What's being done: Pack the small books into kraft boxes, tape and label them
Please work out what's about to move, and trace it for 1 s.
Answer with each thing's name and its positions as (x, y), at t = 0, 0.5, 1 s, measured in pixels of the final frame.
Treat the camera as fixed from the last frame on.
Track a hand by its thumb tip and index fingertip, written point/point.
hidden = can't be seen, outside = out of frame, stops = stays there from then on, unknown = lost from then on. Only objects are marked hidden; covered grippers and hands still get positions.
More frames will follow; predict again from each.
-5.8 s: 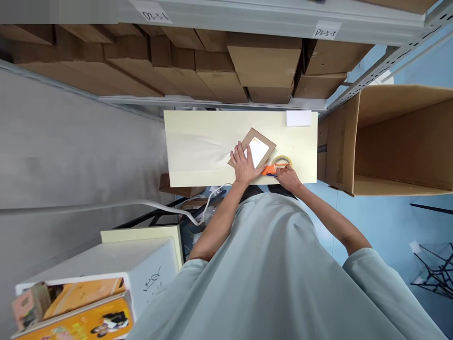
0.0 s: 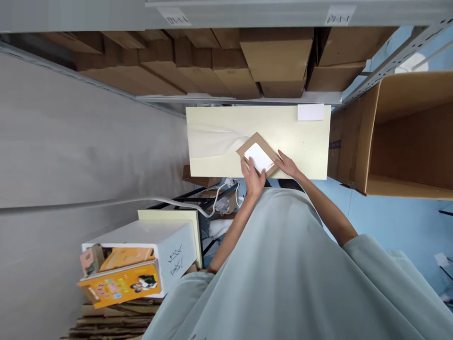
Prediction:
small kraft box with white label: (259, 156) (291, 151) (291, 140)
left hand: (266, 168)/(254, 157) (293, 173)/(286, 158) (292, 166)/(288, 151)
right hand: (270, 158)/(275, 152) (310, 154)/(303, 152) (308, 157)/(318, 136)

